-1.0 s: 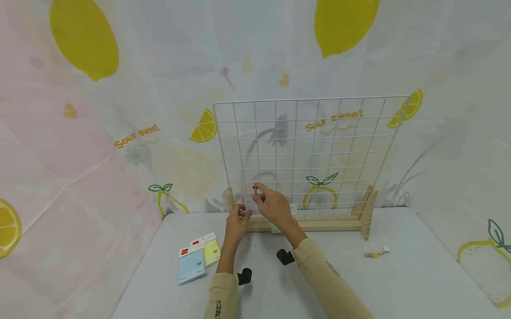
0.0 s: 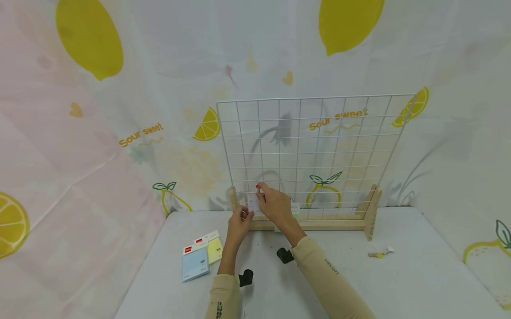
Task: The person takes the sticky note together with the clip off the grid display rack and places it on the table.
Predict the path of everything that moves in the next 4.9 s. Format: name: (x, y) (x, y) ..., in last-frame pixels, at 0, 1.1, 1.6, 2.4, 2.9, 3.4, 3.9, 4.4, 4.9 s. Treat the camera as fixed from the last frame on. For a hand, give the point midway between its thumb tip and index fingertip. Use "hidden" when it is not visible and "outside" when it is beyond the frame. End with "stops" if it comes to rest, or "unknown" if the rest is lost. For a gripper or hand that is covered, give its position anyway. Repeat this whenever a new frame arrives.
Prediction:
pale pink patterned sticky note: (252, 204) (255, 204) (255, 205) (255, 208) (254, 207) (252, 209) (249, 209) (247, 211) (244, 213)
wooden clip with pink heart: (259, 190) (259, 191) (260, 192) (262, 194) (263, 193) (264, 195) (266, 197) (270, 200) (274, 204)
left hand: (247, 214) (246, 213) (246, 214) (243, 216) (242, 216) (239, 217) (237, 218) (235, 219) (230, 223)
right hand: (253, 191) (254, 192) (254, 191) (256, 193) (257, 194) (259, 196) (261, 199) (264, 202) (269, 205)

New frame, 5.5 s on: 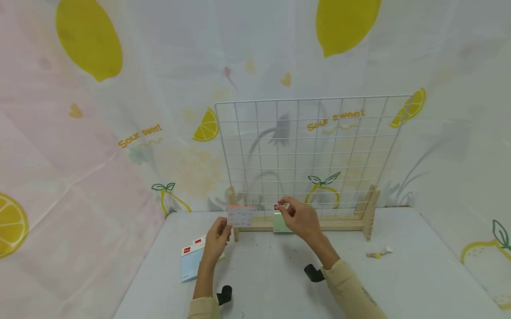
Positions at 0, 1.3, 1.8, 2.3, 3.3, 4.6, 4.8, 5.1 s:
pale pink patterned sticky note: (240, 216) (229, 223) (224, 223) (220, 224) (208, 229) (205, 236) stops
wooden clip with pink heart: (279, 206) (296, 213) (304, 216) (312, 219) (332, 228) (359, 235) (363, 237) (368, 241)
left hand: (226, 225) (215, 232) (209, 235) (205, 237) (193, 241) (188, 245) stops
right hand: (274, 207) (291, 216) (298, 219) (308, 222) (327, 229) (357, 236) (362, 238) (367, 243)

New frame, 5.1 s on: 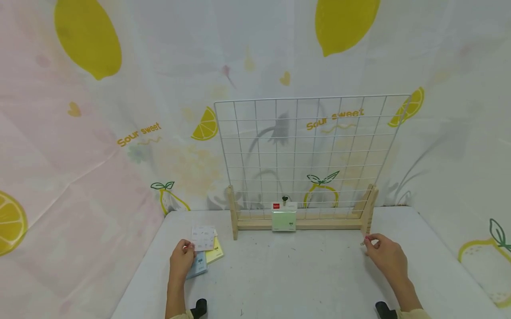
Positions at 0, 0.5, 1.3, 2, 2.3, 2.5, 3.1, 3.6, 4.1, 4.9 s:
pale pink patterned sticky note: (203, 238) (202, 242) (207, 245) (215, 241) stops
left hand: (187, 247) (187, 250) (187, 251) (197, 237) (205, 233) (212, 232) (228, 231) (241, 227) (250, 225) (258, 220)
right hand: (365, 241) (370, 248) (377, 248) (364, 235) (359, 230) (355, 227) (340, 220) (325, 216) (313, 213) (296, 207)

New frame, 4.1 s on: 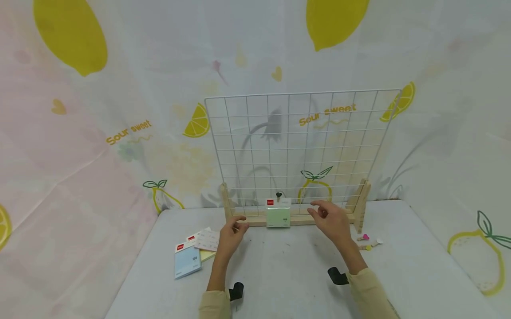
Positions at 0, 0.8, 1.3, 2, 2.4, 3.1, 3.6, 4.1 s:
left hand: (244, 222) (253, 217) (260, 219) (262, 219) (263, 219) stops
right hand: (306, 209) (290, 203) (281, 202) (275, 197) stops

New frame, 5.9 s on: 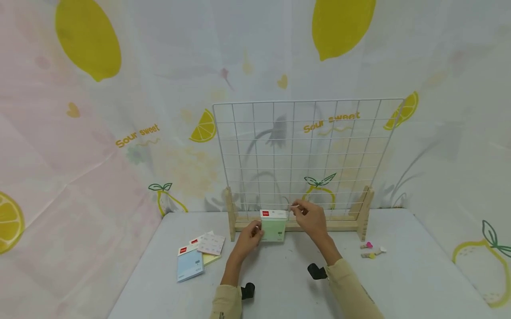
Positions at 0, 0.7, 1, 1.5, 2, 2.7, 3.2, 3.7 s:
green sticky note pack: (274, 226) (261, 231) (257, 233) (244, 236) (231, 239) (217, 239) (208, 242) (203, 244)
wooden clip with dark heart: (295, 206) (302, 215) (308, 216) (320, 220) (331, 225) (347, 236) (361, 240) (366, 245)
left hand: (259, 231) (247, 236) (243, 237) (229, 241) (217, 244) (202, 245) (192, 248) (188, 250)
right hand: (288, 207) (295, 216) (301, 218) (314, 222) (324, 227) (341, 236) (357, 239) (366, 245)

